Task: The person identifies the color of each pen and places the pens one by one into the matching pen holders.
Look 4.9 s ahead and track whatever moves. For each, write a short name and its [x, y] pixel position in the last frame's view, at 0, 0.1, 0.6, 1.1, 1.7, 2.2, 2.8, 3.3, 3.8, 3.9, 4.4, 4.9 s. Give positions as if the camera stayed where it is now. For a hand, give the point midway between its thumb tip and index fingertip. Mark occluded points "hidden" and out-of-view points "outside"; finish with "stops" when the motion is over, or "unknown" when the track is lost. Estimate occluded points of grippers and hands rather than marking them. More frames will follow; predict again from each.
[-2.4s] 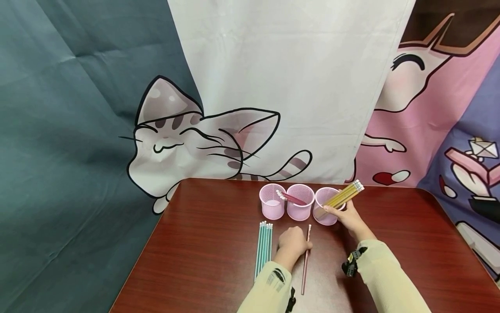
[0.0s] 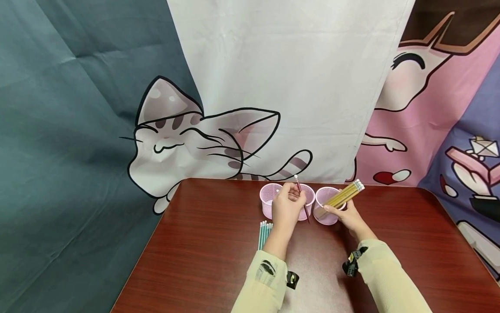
left hand: [301, 193] [300, 191] [293, 188] [292, 189] [294, 201] [294, 204] [292, 204] [287, 205] [264, 215] [260, 222] [256, 240] [256, 241]

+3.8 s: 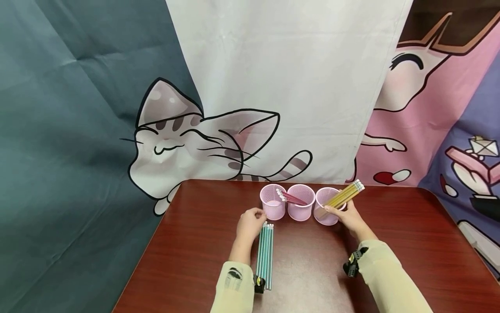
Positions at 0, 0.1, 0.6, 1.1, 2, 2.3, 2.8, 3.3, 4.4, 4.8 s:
teal pencil: [259, 256] [259, 256] [259, 256] [259, 256] [255, 256] [251, 249] [248, 240] [249, 221] [249, 199] [250, 193]
left hand: [264, 215] [261, 223] [256, 241] [257, 242] [256, 239] [254, 235] [252, 225] [250, 209] [248, 193] [248, 189]

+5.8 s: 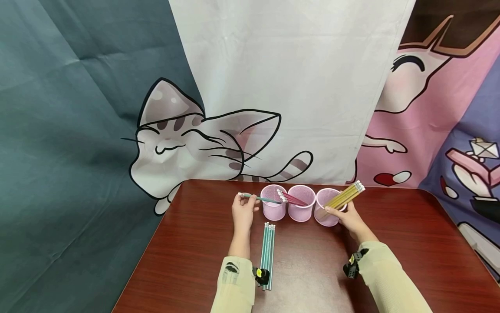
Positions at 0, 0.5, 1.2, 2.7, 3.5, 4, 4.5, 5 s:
teal pencil: [263, 256] [263, 256] [263, 256] [262, 255] [258, 246] [253, 231] [250, 216] [250, 207]
left hand: [252, 196] [257, 199] [262, 202] [261, 241] [259, 233] [251, 217] [248, 205] [246, 198]

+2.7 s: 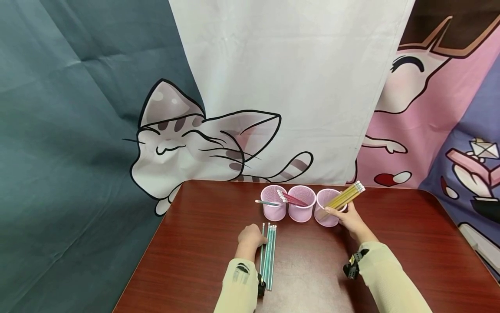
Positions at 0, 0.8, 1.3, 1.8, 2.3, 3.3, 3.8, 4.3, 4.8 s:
teal pencil: [262, 256] [258, 247] [253, 231] [250, 217] [250, 207] [246, 190] [250, 192] [258, 197] [263, 199]
left hand: [261, 241] [259, 233] [251, 217] [248, 206] [247, 198] [241, 187] [243, 189] [247, 194] [251, 195]

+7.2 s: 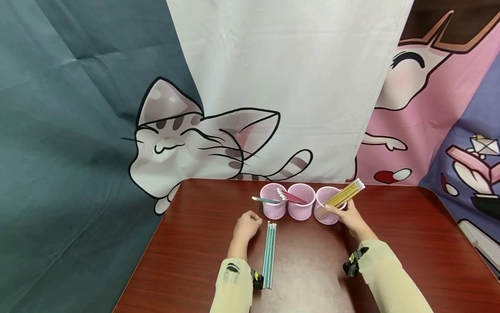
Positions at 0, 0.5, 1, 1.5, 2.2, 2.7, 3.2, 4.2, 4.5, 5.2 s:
teal pencil: [266, 255] [266, 255] [264, 254] [263, 255] [259, 246] [262, 237] [263, 227] [261, 200] [260, 195] [264, 198]
left hand: [259, 222] [264, 237] [263, 240] [262, 239] [262, 233] [262, 224] [262, 215] [258, 196] [255, 191] [259, 196]

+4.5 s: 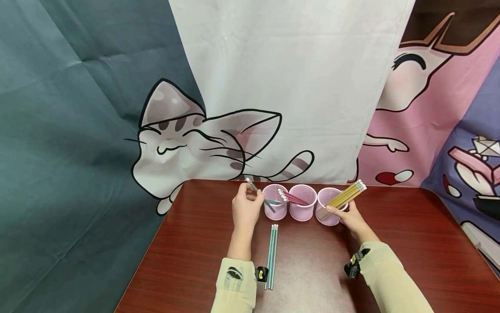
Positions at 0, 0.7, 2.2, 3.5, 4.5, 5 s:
teal pencil: [261, 196] [265, 198] [272, 205] stops
left hand: [256, 192] [260, 196] [270, 206] [267, 242] [267, 243] [268, 236]

